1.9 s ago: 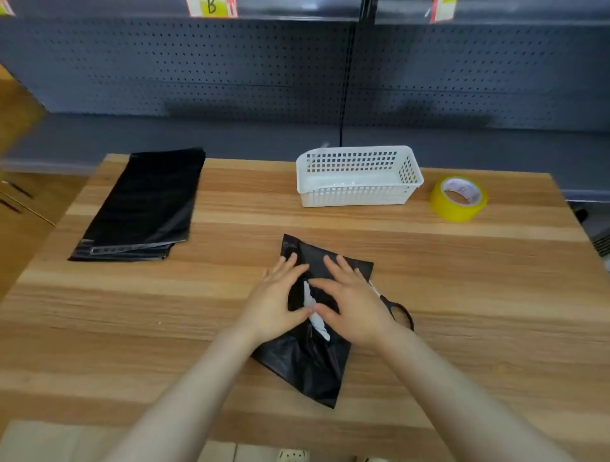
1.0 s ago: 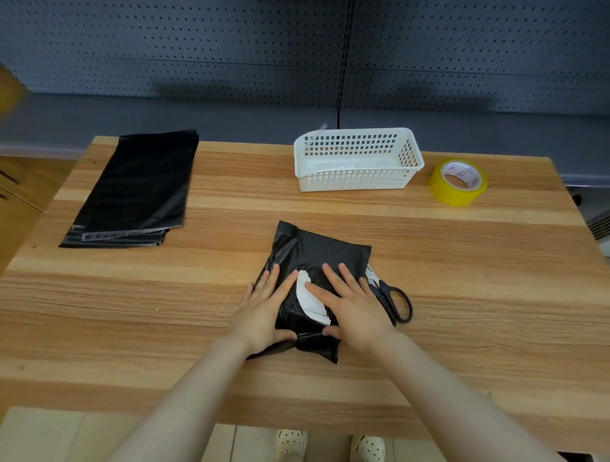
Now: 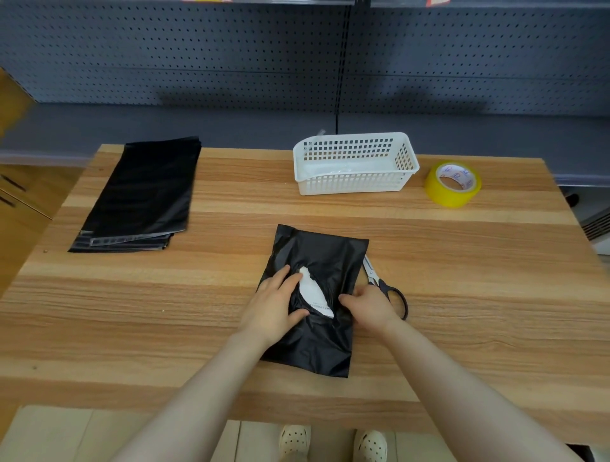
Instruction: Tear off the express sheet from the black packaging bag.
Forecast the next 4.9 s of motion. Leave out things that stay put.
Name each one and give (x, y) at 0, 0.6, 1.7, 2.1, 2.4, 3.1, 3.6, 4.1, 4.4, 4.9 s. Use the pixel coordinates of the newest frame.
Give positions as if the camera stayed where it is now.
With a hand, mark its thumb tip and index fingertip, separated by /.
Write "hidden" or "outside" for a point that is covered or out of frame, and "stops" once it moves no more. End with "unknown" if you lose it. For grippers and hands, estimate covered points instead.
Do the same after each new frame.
black packaging bag: (313, 300) (287, 275) (275, 279) (275, 278) (276, 279) (282, 281) (284, 284) (288, 279) (291, 279) (294, 278)
white express label sheet: hidden (309, 243) (297, 256) (297, 256) (297, 253) (295, 251) (296, 254) (297, 246) (300, 246) (304, 247)
left hand: (308, 305)/(300, 265) (256, 246)/(301, 260) (276, 288)/(267, 283) (277, 281)/(268, 279) (275, 289)/(266, 283) (271, 292)/(261, 286) (281, 288)/(275, 276) (281, 281)/(289, 265) (291, 280)/(295, 254) (298, 275)/(299, 255)
right hand: (341, 296)/(349, 308) (312, 264)/(292, 259) (282, 290)/(289, 275) (275, 287)/(287, 274) (283, 278)/(286, 275) (305, 257)/(308, 259) (297, 286)/(298, 277) (309, 262)/(310, 260) (318, 259)/(319, 260) (322, 261)/(323, 262)

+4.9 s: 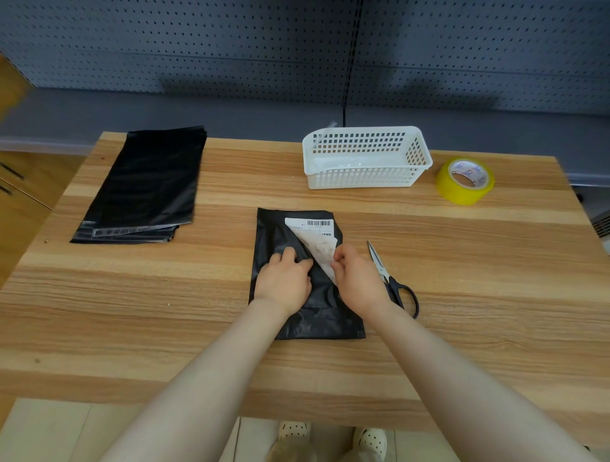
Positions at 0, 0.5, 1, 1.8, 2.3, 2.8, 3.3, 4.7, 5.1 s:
white express label sheet: (315, 242) (326, 244) (331, 241) (337, 235) (349, 228) (372, 220) (420, 209) (424, 234) (421, 238)
left hand: (309, 271)/(310, 250) (306, 267)/(310, 258) (312, 273)/(319, 245) (315, 272)/(325, 239) (321, 271)/(331, 230) (328, 274)/(329, 241) (426, 220)/(429, 220) (409, 253)/(404, 240) (409, 256)/(401, 256)
right hand: (334, 258)/(335, 259) (345, 252)/(345, 255) (350, 251)/(349, 253) (362, 245)/(359, 243) (377, 239)/(374, 235) (398, 236)/(395, 234) (437, 237)/(428, 234) (425, 266)/(415, 264) (420, 241)/(421, 219)

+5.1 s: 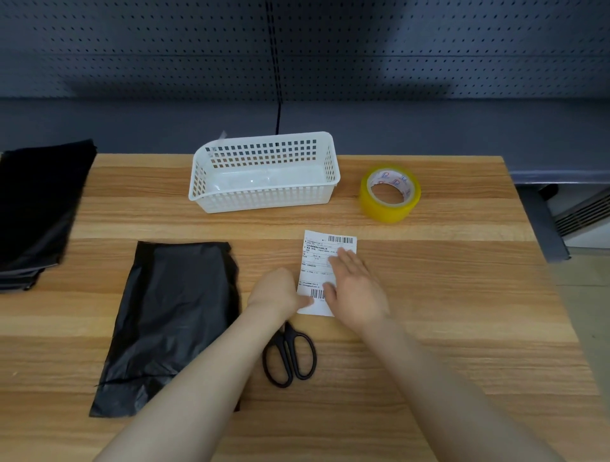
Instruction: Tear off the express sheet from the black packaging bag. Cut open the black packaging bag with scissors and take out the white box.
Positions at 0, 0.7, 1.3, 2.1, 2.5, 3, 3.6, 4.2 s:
black packaging bag: (174, 322) (174, 322) (174, 322) (174, 322) (176, 325) (188, 318) (191, 323) (177, 321)
left hand: (312, 295)/(299, 299) (307, 307)/(303, 293) (297, 312)/(296, 293) (185, 306)/(191, 273) (185, 324)/(193, 283) (204, 327)/(193, 275) (211, 328)/(191, 280) (182, 328)/(155, 291)
right hand: (327, 276)/(332, 247) (324, 272)/(332, 239) (301, 286)/(302, 256) (213, 334)/(227, 308) (201, 333)/(227, 302) (264, 329)/(261, 314) (271, 359)/(296, 349) (269, 359)/(287, 371)

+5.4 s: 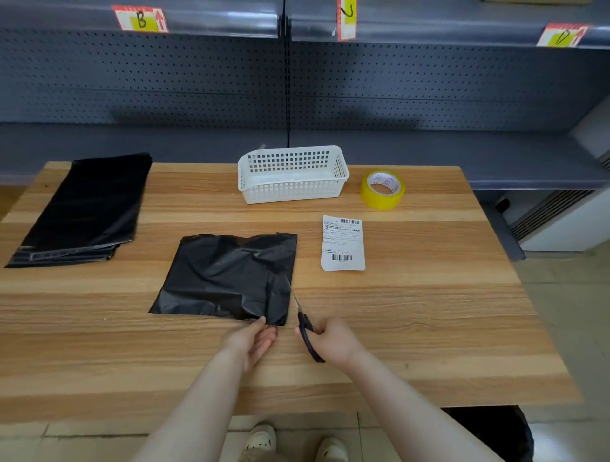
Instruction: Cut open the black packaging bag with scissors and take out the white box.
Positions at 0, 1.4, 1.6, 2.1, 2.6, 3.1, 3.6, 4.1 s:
black-handled scissors: (303, 320) (300, 323) (297, 322) (290, 320) (282, 325) (282, 310) (280, 303) (281, 296)
left hand: (269, 318)/(273, 326) (279, 300)/(280, 303) (279, 302)/(280, 305) (277, 307)/(278, 310) (272, 313)/(274, 314) (270, 315)/(274, 318) stops
right hand: (292, 326)/(315, 340) (290, 321)/(296, 341) (288, 322)/(294, 339) (279, 318)/(286, 341) (275, 311)/(272, 342) (273, 306)/(273, 331) (272, 297)/(269, 327) (272, 292)/(272, 322)

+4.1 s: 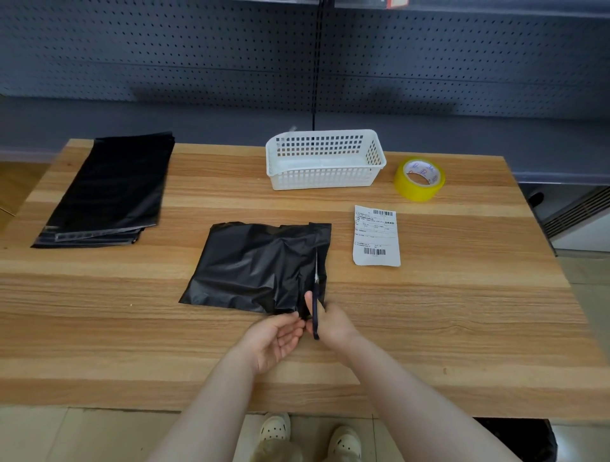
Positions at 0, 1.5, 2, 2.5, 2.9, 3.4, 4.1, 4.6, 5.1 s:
black-handled scissors: (315, 291) (326, 245) (333, 262) (327, 265) stops
narrow black plastic strip: hidden (338, 254) (338, 254) (342, 262) (339, 257) (320, 256) (296, 233) (288, 220) (277, 232)
left hand: (301, 314)/(304, 317) (302, 319)/(306, 321) (304, 315)/(305, 318) (296, 308)/(302, 316) (285, 305)/(304, 316) (223, 241)/(217, 240) (214, 247)/(215, 252) (200, 247)/(202, 253) (198, 248)/(201, 253)
right hand: (305, 287)/(304, 317) (322, 243)/(320, 261) (330, 271)/(340, 286) (351, 273)/(350, 286) (342, 271)/(342, 266) (324, 259)/(326, 266) (311, 258)/(313, 254) (312, 245)/(306, 250) (297, 268)/(295, 269)

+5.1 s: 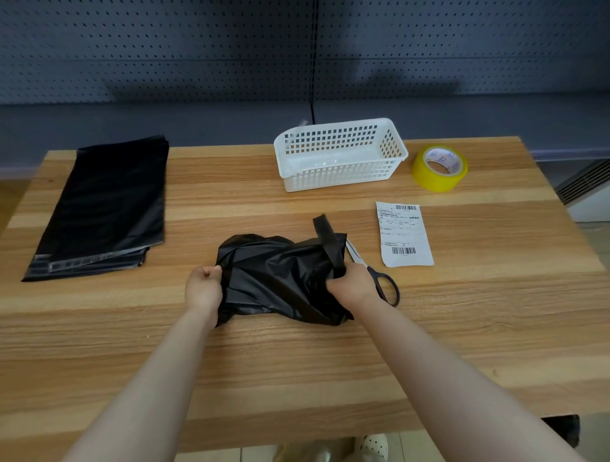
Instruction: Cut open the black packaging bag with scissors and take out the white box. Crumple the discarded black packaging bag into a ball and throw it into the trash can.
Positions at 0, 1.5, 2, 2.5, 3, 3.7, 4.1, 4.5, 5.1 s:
black packaging bag: (281, 279) (261, 279) (266, 290) (248, 279) (239, 281) (265, 265) (280, 263) (288, 261) (328, 257)
white box: hidden (309, 278) (303, 280) (294, 275) (292, 275) (291, 280) (294, 284) stops
narrow black plastic strip: (335, 255) (339, 265) (341, 263) (345, 260) (343, 253) (353, 244) (309, 221) hidden hidden
left hand: (215, 265)/(220, 271) (218, 270)/(222, 260) (266, 273)/(242, 249) (222, 255)/(249, 236) (219, 250)/(238, 248) (236, 235)/(259, 228) (259, 245)/(276, 225) (279, 249)/(291, 223) (332, 222)/(351, 224)
right hand: (329, 279)/(328, 280) (332, 268)/(332, 273) (334, 266)/(333, 267) (336, 266)/(336, 269) (343, 265)/(340, 266) (334, 255)/(344, 252) (297, 243)/(283, 248) (290, 268)/(282, 251) (340, 252)/(316, 223)

